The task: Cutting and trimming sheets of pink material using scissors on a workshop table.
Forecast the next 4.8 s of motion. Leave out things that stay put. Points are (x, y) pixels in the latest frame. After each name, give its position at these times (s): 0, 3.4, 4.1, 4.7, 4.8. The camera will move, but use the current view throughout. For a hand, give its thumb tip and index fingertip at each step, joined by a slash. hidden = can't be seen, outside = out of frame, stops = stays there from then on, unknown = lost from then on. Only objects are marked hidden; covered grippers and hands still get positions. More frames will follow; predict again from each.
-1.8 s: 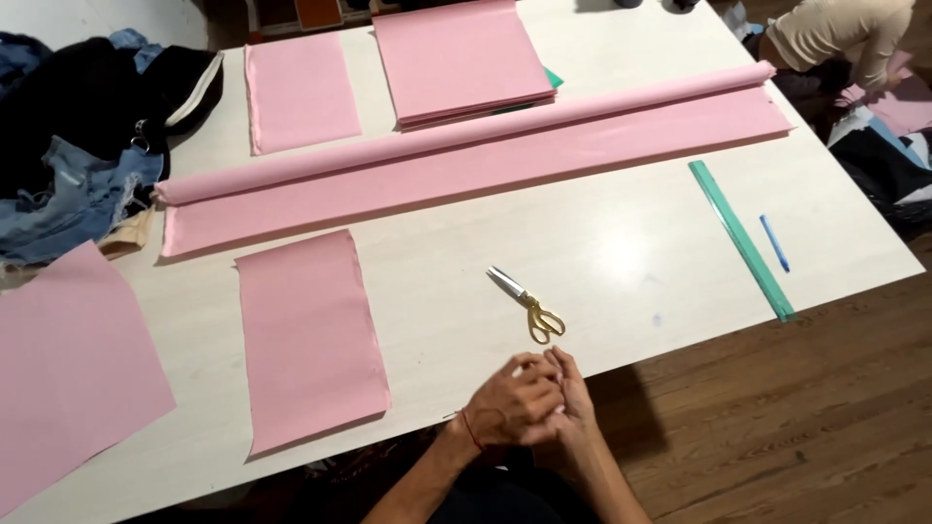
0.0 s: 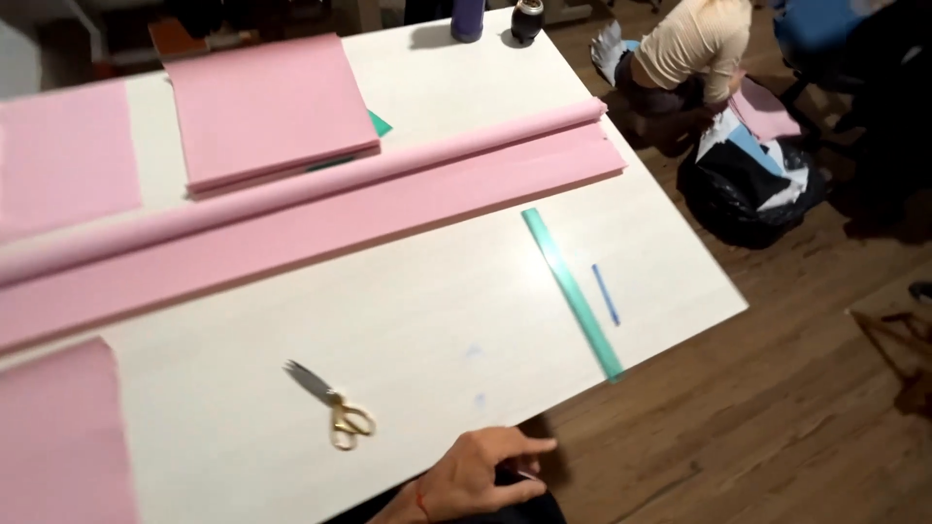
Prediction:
pink sheet with frayed edge: (51, 448) (39, 501) (164, 489) (167, 473) (169, 475)
left hand: (540, 490)/(554, 444) outside (110, 385)/(93, 351) (214, 379)/(188, 349) (198, 359)/(185, 339)

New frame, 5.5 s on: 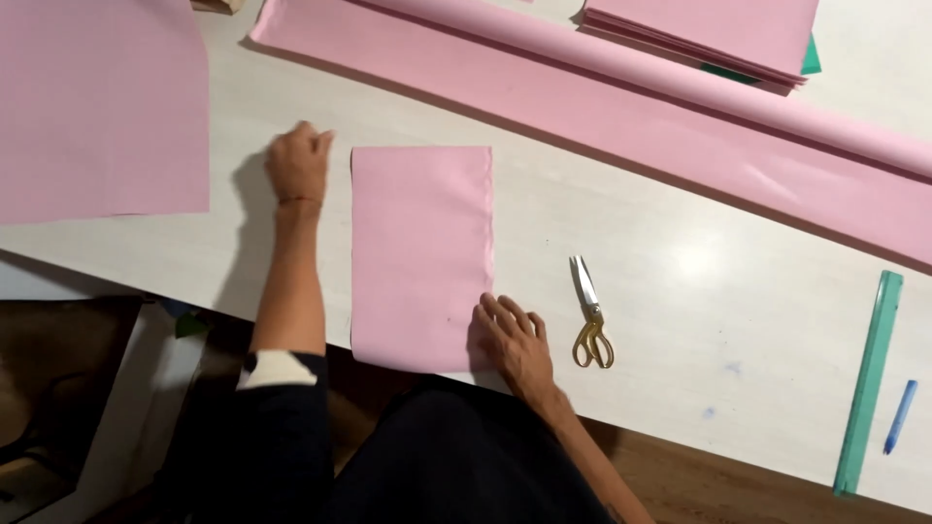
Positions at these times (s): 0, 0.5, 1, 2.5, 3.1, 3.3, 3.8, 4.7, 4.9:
pink sheet with frayed edge: (422, 258) (417, 238) (410, 243) (399, 257) (373, 298) stops
left hand: (336, 136)/(326, 137) (489, 243)/(488, 188) (483, 219)/(486, 148) (466, 367)/(461, 365) (430, 294)/(426, 298) (377, 292)/(375, 288) (230, 395)/(222, 396) (394, 339)/(387, 266) (383, 311)/(351, 225)
right hand: (483, 346)/(479, 306) (470, 337)/(473, 295) (478, 390)/(471, 369) (570, 367)/(588, 343) (555, 367)/(567, 343) (554, 366)/(568, 342) (542, 363)/(555, 338) (445, 449)/(446, 384) (433, 427)/(492, 355)

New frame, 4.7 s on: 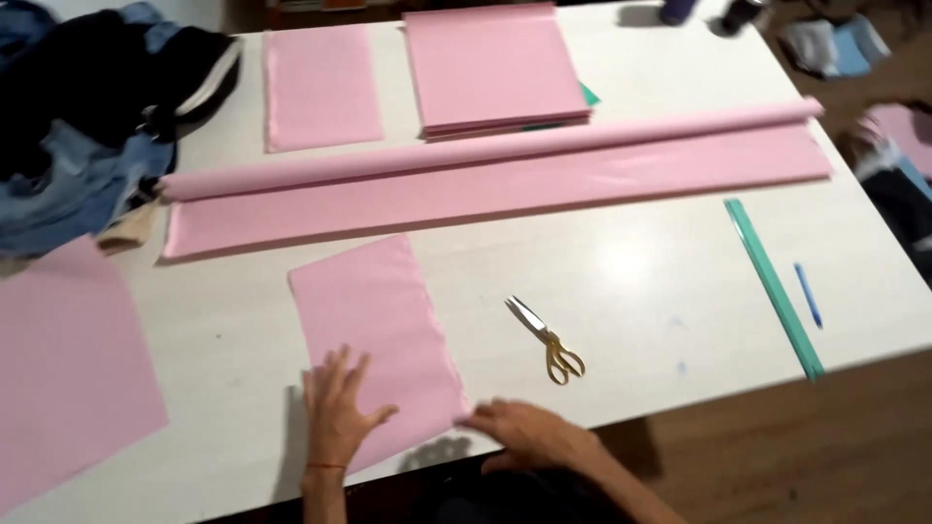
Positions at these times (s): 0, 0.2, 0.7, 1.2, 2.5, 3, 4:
pink sheet with frayed edge: (376, 344) (376, 344) (376, 344) (376, 344) (227, 339) (246, 348) (246, 348)
layered pink sheet with frayed edge: (323, 87) (323, 87) (323, 87) (323, 87) (270, 53) (256, 131) hidden
left hand: (397, 409)/(364, 350) (377, 373)/(323, 306) (314, 370)/(182, 340) (429, 447)/(427, 391) (249, 408)/(245, 385) (343, 295)/(345, 278) (337, 298)/(352, 266)
right hand: (485, 473)/(458, 417) (458, 429)/(469, 333) (548, 369)/(643, 316) (466, 428)/(454, 365) (350, 131)/(339, 111) (371, 200)/(354, 194) (588, 373)/(589, 356)

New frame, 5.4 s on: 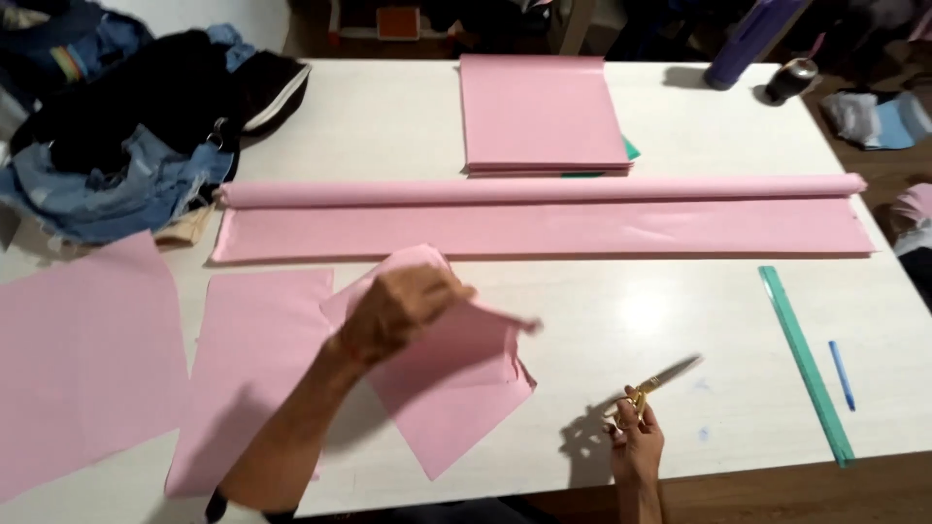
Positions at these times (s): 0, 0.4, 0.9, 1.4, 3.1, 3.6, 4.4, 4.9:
gold-handled scissors: (644, 390) (664, 387) (661, 403) (676, 430) (679, 503) (711, 485) (773, 452) (754, 477)
layered pink sheet with frayed edge: (422, 390) (422, 390) (414, 331) (405, 346) (606, 400) stops
folded pink sheet with frayed edges: (444, 346) (525, 351) (554, 355) (565, 361) (584, 355) (601, 362) (693, 443) (646, 390)
left hand: (456, 293)/(464, 291) (527, 241)/(540, 231) (500, 392)/(504, 336) (466, 440)/(476, 389) (652, 446)/(644, 438) (644, 450)/(648, 437) (816, 322)/(828, 314) (703, 432)/(687, 421)
right hand: (623, 402)/(629, 391) (601, 414)/(618, 393) (612, 401)/(629, 404) (625, 423)/(646, 428) outside unknown

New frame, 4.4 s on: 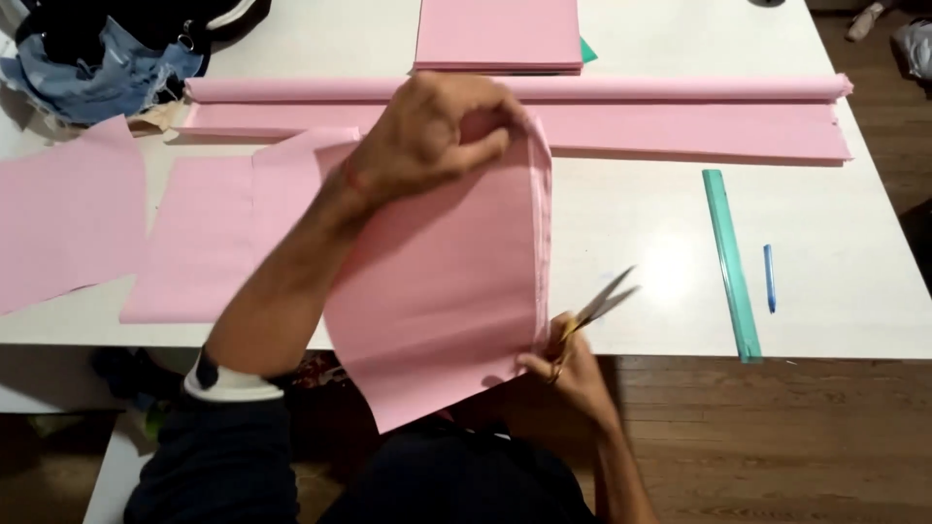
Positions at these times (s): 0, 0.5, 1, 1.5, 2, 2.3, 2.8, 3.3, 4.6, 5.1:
gold-handled scissors: (577, 323) (591, 365) (531, 411) (524, 398) (522, 395) (521, 398) (522, 394) (523, 390) (520, 377) (524, 373)
folded pink sheet with frayed edges: (444, 277) (470, 255) (460, 251) (459, 250) (457, 247) (459, 248) (460, 245) (460, 255) (461, 262) (465, 266)
left hand: (505, 128)/(519, 121) (517, 300)/(508, 289) (512, 360)/(514, 354) (508, 364)/(511, 358) (509, 364)/(510, 357) (509, 365)/(511, 358) (511, 368)/(512, 362) (512, 380)/(512, 368) (511, 378)/(512, 369) (512, 386)/(514, 378)
right hand: (522, 357)/(540, 335) (572, 372)/(566, 387) (529, 426)/(528, 453) (521, 413)/(516, 439) (516, 413)/(513, 436) (516, 418)/(514, 442) (514, 418)/(516, 441) (515, 411)/(510, 433) (514, 397)/(509, 421) (517, 390)/(504, 412)

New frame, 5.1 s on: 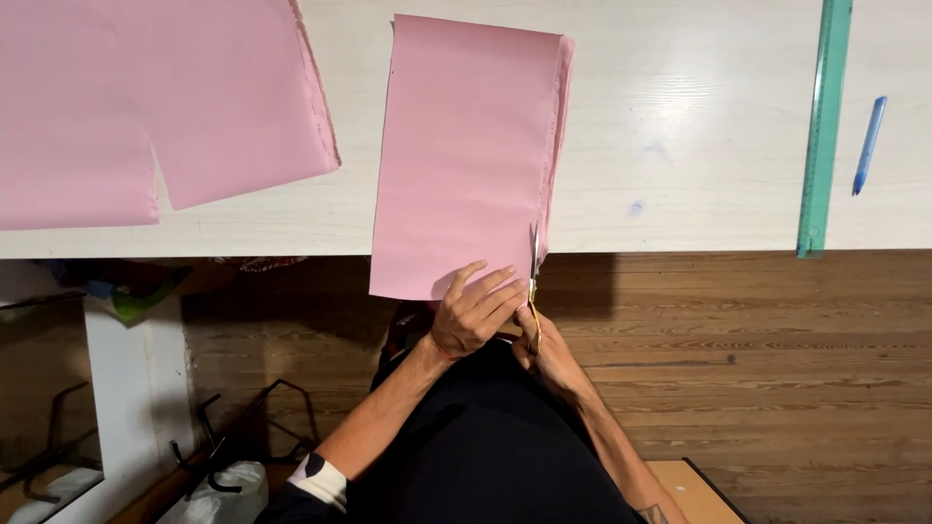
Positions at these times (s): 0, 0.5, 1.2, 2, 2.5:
gold-handled scissors: (533, 287) (534, 281) (536, 273) (538, 264) (539, 258)
folded pink sheet with frayed edges: (469, 162) (472, 169) (472, 175) (471, 187) (472, 198)
left hand: (519, 307)/(521, 296) (521, 315)/(516, 310) (522, 321)/(520, 310) (519, 325)/(523, 316) (519, 333)/(523, 324)
right hand: (524, 308)/(507, 326) (532, 301)/(501, 317) (534, 288)/(508, 313) (531, 282)/(512, 302) (535, 271)/(520, 302)

